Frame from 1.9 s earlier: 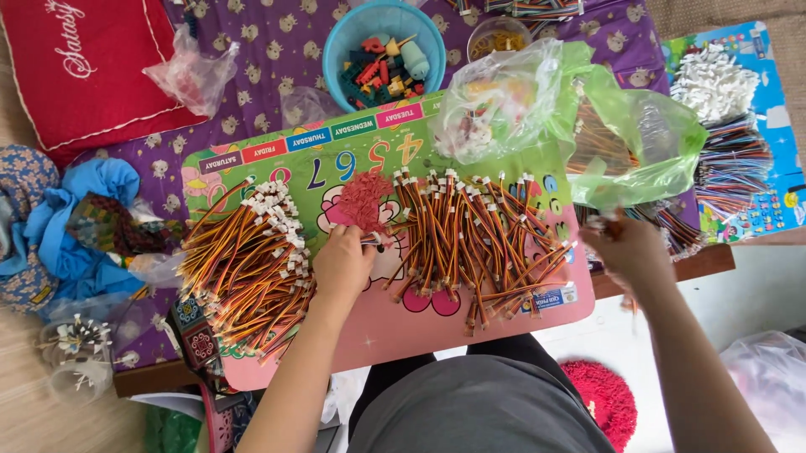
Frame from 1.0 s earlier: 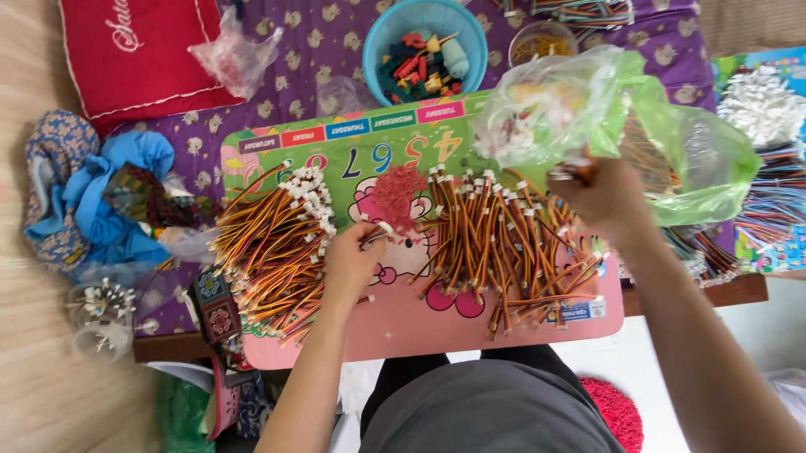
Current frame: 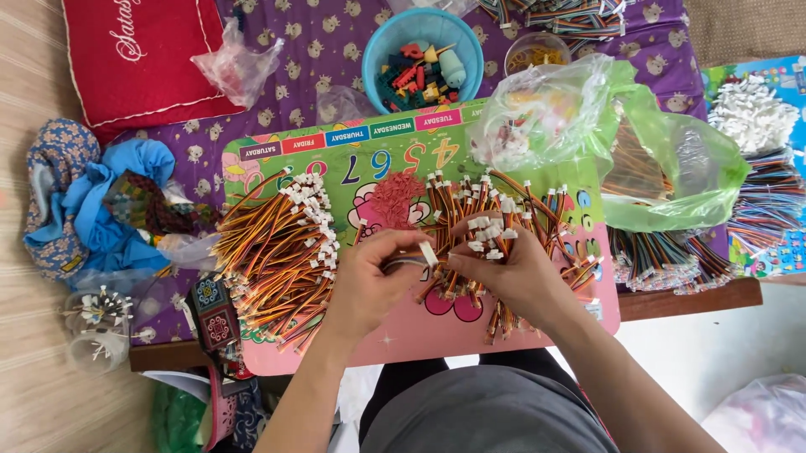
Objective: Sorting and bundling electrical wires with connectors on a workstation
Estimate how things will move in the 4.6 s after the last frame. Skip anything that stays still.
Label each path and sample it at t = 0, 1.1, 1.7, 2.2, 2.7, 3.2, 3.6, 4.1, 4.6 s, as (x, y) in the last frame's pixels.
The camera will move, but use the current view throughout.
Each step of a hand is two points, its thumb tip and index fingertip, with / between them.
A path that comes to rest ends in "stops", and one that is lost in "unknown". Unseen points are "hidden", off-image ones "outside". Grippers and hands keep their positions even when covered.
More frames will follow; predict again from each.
bundle of orange-red wires with white connectors: (499, 262) (522, 272) (525, 272) (530, 279) (520, 276) (613, 253) (613, 234) (592, 233) (627, 238)
multicoloured wire harness with wide white connector: (413, 257) (440, 277) (438, 277) (445, 285) (453, 279) (378, 254) (396, 250) (384, 241) (400, 252)
left hand: (423, 268)/(430, 242) (450, 283)/(462, 259) (454, 285)/(458, 262) (468, 290)/(471, 265) (467, 284)/(471, 266) (382, 263)/(384, 246) (392, 257)/(393, 251) (394, 246)/(396, 223) (418, 260)/(420, 249)
right hand: (446, 261)/(449, 234) (469, 271)/(468, 268) (472, 275)/(472, 269) (473, 278)/(473, 276) (467, 277)/(468, 275) (627, 205)/(634, 224) (575, 231)/(592, 245) (557, 242)/(570, 246) (604, 233)/(612, 243)

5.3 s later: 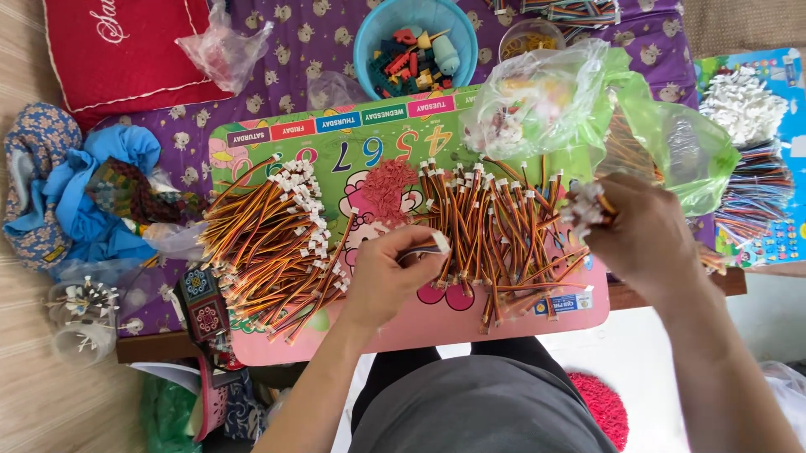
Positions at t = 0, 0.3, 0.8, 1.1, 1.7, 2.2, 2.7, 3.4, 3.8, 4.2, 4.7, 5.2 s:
bundle of orange-red wires with white connectors: (617, 220) (623, 228) (624, 217) (551, 274) (539, 272) (537, 270) (519, 280) (589, 260) (638, 252) (630, 226) (648, 236) (598, 254)
multicoloured wire harness with wide white connector: (426, 247) (483, 249) (508, 244) (481, 249) (478, 266) (471, 254) (456, 254) (380, 235) (387, 233) (384, 236) (368, 223) (407, 243)
left hand: (443, 257)/(445, 241) (487, 262)/(491, 241) (507, 253)/(514, 227) (494, 249)/(497, 224) (487, 255)/(495, 234) (481, 257)/(487, 235) (479, 261)/(480, 267) (379, 242)/(383, 228) (375, 236)/(381, 230) (382, 243)/(378, 237) (386, 225)/(391, 219) (443, 249)/(440, 215)
right hand: (600, 219)/(599, 223) (601, 220)/(606, 228) (558, 202)/(567, 203) (515, 226)/(515, 226) (498, 242)/(493, 253) (495, 248)/(496, 253) (509, 216)/(491, 243) (558, 242)/(546, 242) (607, 241)/(624, 264) (596, 214)/(609, 220) (600, 227)/(605, 234) (546, 245)/(547, 223)

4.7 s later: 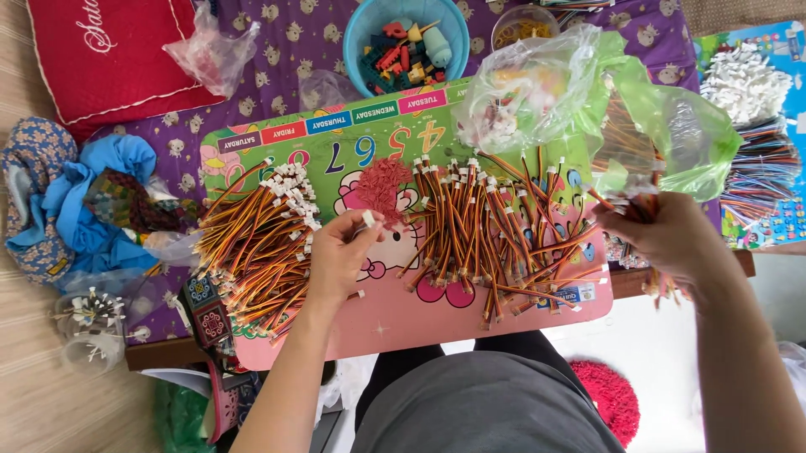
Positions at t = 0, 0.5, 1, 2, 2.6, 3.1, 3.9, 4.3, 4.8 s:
bundle of orange-red wires with white connectors: (645, 226) (592, 248) (543, 265) (553, 255) (653, 215) (656, 226) (538, 255) (538, 267) (539, 269)
multicoloured wire harness with wide white connector: (360, 225) (396, 246) (476, 273) (408, 219) (380, 234) (384, 233) (450, 265) (468, 277) (463, 281)
left hand: (379, 226)/(383, 220) (434, 251)/(429, 216) (477, 259)/(488, 242) (439, 233)/(431, 206) (371, 237)/(373, 231) (379, 242)/(379, 234) (457, 267)/(469, 242) (474, 260)/(485, 242) (484, 284)/(488, 248)
right hand: (596, 219)/(602, 226) (540, 241)/(540, 219) (492, 263)/(497, 257) (516, 234)/(531, 241) (619, 212)/(633, 218) (610, 217)/(637, 218) (477, 258)/(482, 230) (487, 260)/(484, 246) (490, 261)/(491, 266)

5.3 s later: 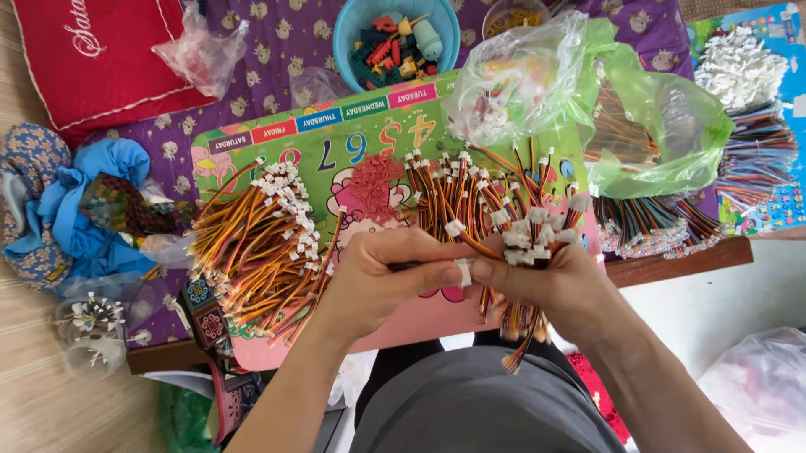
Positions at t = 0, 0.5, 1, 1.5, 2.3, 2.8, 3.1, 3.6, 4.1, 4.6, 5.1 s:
bundle of orange-red wires with white connectors: (529, 262) (521, 261) (589, 244) (579, 273) (642, 193) (534, 220) (499, 244) (502, 248) (505, 250) (513, 256) (511, 255)
multicoloured wire harness with wide white connector: (451, 269) (447, 273) (380, 238) (380, 229) (372, 231) (404, 244) (426, 253) (432, 256) (430, 263) stops
left hand: (459, 279)/(462, 250) (456, 284)/(457, 258) (399, 245)/(395, 231) (373, 233)/(381, 231) (378, 238)/(379, 251) (418, 250)/(418, 262) (436, 266)/(441, 264) (442, 263)/(448, 241) (429, 261)/(443, 246) (448, 273)/(456, 256) (453, 279)/(456, 252)
right hand: (463, 259)/(458, 259) (453, 277)/(452, 273) (569, 208)/(578, 236) (555, 255)/(536, 245) (598, 193)/(602, 205) (487, 229)/(506, 245) (450, 255)/(456, 236) (456, 255)/(459, 255) (441, 259)/(449, 252) (454, 263)/(471, 272) (437, 270)/(444, 253)

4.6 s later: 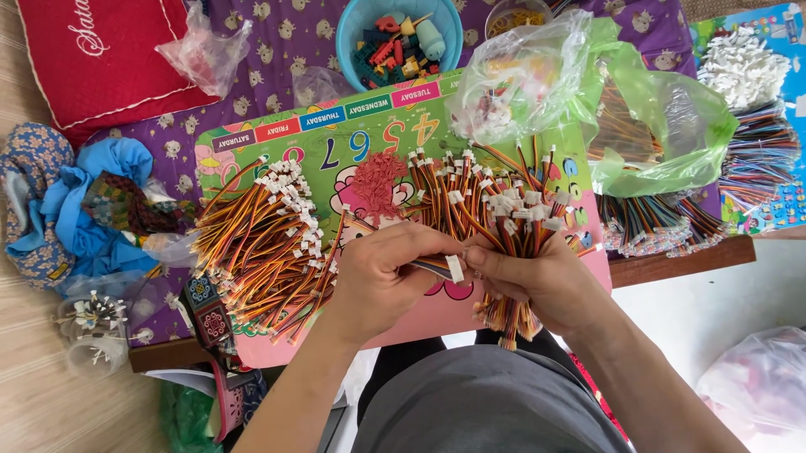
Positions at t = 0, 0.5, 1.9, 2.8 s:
bundle of orange-red wires with white connectors: (516, 249) (514, 249) (589, 211) (634, 238)
multicoloured wire harness with wide white connector: (440, 267) (435, 263) (354, 203) (368, 213)
left hand: (451, 267)/(459, 250) (456, 273)/(459, 246) (389, 218)/(376, 197) (380, 221)/(380, 209)
right hand: (457, 257)/(474, 265) (440, 264)/(446, 248) (553, 210)/(564, 222) (580, 242)/(572, 235)

